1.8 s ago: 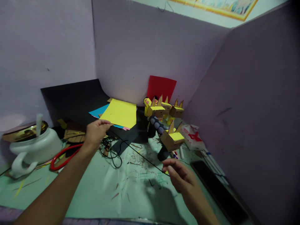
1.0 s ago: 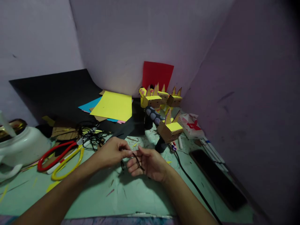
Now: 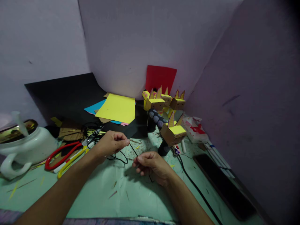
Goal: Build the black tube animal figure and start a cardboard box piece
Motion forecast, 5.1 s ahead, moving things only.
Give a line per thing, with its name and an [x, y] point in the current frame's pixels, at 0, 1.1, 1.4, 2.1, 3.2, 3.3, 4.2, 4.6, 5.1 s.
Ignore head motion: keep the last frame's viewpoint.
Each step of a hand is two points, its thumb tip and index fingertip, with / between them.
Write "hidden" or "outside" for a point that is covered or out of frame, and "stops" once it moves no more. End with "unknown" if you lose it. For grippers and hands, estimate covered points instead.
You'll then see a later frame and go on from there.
thin black cord: [134, 150] [140, 141] [138, 142] [148, 148] [139, 145] [138, 146] [136, 149] [137, 151] [139, 155]
left hand: [131, 142]/[126, 146] [139, 136]/[135, 138] [137, 137]/[135, 137] [147, 154]/[148, 144] [137, 147]/[135, 147] [136, 146]/[134, 146] [130, 151]/[137, 147] [132, 160]/[143, 143] [137, 160]/[147, 164]
right hand: [137, 157]/[134, 163] [144, 143]/[139, 144] [142, 147]/[137, 148] [151, 142]/[150, 143] [140, 151]/[141, 152] [138, 153]/[139, 154] [139, 154]/[144, 161] [140, 154]/[144, 159] [140, 157]/[143, 160]

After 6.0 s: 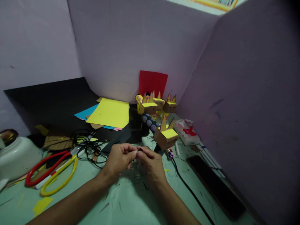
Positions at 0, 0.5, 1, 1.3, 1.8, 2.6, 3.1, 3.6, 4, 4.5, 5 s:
thin black cord: [139, 150] [140, 152] [136, 157] [135, 161] [136, 151] [137, 150] [139, 153] [135, 154] [130, 158] [130, 163] [133, 151]
left hand: [140, 152]/[138, 153] [142, 156]/[137, 161] [133, 157]/[131, 161] [132, 159]/[130, 163] [134, 153]/[134, 152] [139, 154]/[140, 144] [144, 159]/[141, 149] [138, 158]/[141, 153] [134, 150]/[133, 154] [132, 149]/[131, 155] [131, 142]/[128, 149]
right hand: [136, 152]/[136, 148] [144, 146]/[142, 149] [137, 154]/[135, 151] [133, 163]/[129, 163] [138, 153]/[135, 156] [137, 152]/[135, 160] [138, 154]/[138, 159] [135, 156]/[138, 163] [138, 152]/[135, 147] [132, 155]/[130, 163] [135, 154]/[134, 158]

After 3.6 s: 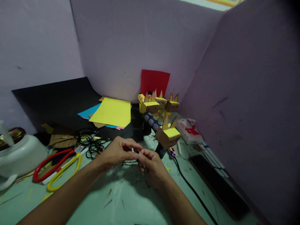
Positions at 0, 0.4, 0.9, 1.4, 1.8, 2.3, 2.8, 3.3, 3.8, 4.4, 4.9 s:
thin black cord: [137, 153] [133, 156] [133, 161] [135, 150] [136, 151] [136, 151] [137, 150] [131, 150] [135, 163] [139, 152] [139, 152]
left hand: [140, 157]/[143, 151] [137, 148]/[136, 153] [135, 147]/[133, 153] [133, 141]/[131, 147] [133, 143]/[131, 149] [133, 145]/[129, 151] [131, 145]/[128, 151] [128, 142]/[124, 149] [135, 154]/[133, 159] [132, 152]/[135, 154] [131, 153]/[132, 156]
right hand: [137, 154]/[140, 161] [140, 151]/[137, 145] [134, 153]/[133, 161] [137, 152]/[136, 156] [140, 155]/[139, 155] [141, 154]/[142, 155] [143, 152]/[145, 153] [145, 149]/[143, 145] [132, 159]/[129, 152] [139, 153]/[142, 153] [139, 152]/[140, 153]

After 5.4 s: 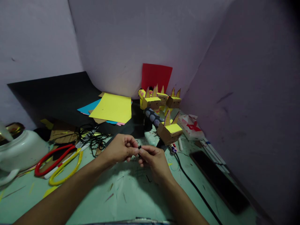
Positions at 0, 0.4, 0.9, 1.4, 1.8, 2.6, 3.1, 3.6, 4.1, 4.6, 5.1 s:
thin black cord: [140, 148] [143, 147] [141, 147] [140, 150] [138, 153] [138, 144] [137, 146] [137, 147] [131, 147] [137, 153] [140, 147]
left hand: [140, 151]/[137, 149] [147, 151]/[134, 149] [139, 149]/[140, 146] [139, 149]/[141, 147] [141, 159]/[145, 155] [137, 135]/[134, 141] [134, 140]/[131, 145] [132, 142]/[132, 148] [128, 140]/[126, 147] [134, 148]/[132, 155] [135, 147]/[138, 148]
right hand: [138, 149]/[138, 149] [141, 148]/[139, 149] [139, 149]/[141, 154] [139, 152]/[140, 156] [137, 155]/[138, 159] [140, 147]/[138, 151] [143, 151]/[139, 149] [145, 150]/[142, 151] [148, 145]/[144, 141] [135, 155]/[132, 143] [138, 150]/[141, 148]

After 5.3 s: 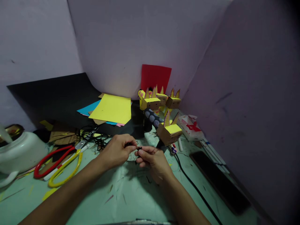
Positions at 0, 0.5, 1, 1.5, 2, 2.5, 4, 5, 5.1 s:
thin black cord: [139, 149] [141, 148] [141, 148] [142, 151] [147, 147] [144, 147] [145, 149] [140, 154] [139, 154]
left hand: [134, 147]/[137, 149] [136, 144]/[136, 146] [140, 150]/[136, 145] [143, 148]/[142, 145] [134, 149]/[133, 149] [144, 154]/[143, 149] [143, 158]/[137, 155] [140, 146]/[139, 145] [140, 146]/[140, 148]
right hand: [138, 151]/[139, 150] [140, 148]/[140, 147] [139, 149]/[138, 147] [143, 147]/[142, 146] [156, 141]/[156, 141] [147, 144]/[144, 140] [150, 142]/[149, 143] [140, 147]/[138, 149] [140, 147]/[138, 149]

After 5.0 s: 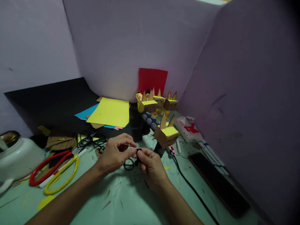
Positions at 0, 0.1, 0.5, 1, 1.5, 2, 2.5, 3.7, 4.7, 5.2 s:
thin black cord: [136, 157] [136, 158] [136, 159] [132, 167] [134, 165] [137, 164] [138, 161] [148, 153] [140, 156] [140, 155]
left hand: [137, 149]/[136, 149] [137, 149]/[136, 151] [135, 151]/[135, 154] [135, 158]/[139, 161] [135, 155]/[137, 159] [138, 156]/[138, 157] [139, 152]/[141, 151] [132, 170]/[124, 175] [136, 157]/[133, 158] [135, 150]/[134, 150]
right hand: [137, 150]/[135, 153] [137, 150]/[135, 153] [136, 152]/[135, 154] [133, 161]/[133, 163] [135, 158]/[134, 158] [137, 157]/[137, 157] [140, 153]/[140, 154] [150, 141]/[150, 143] [141, 147]/[142, 146] [141, 147]/[141, 146]

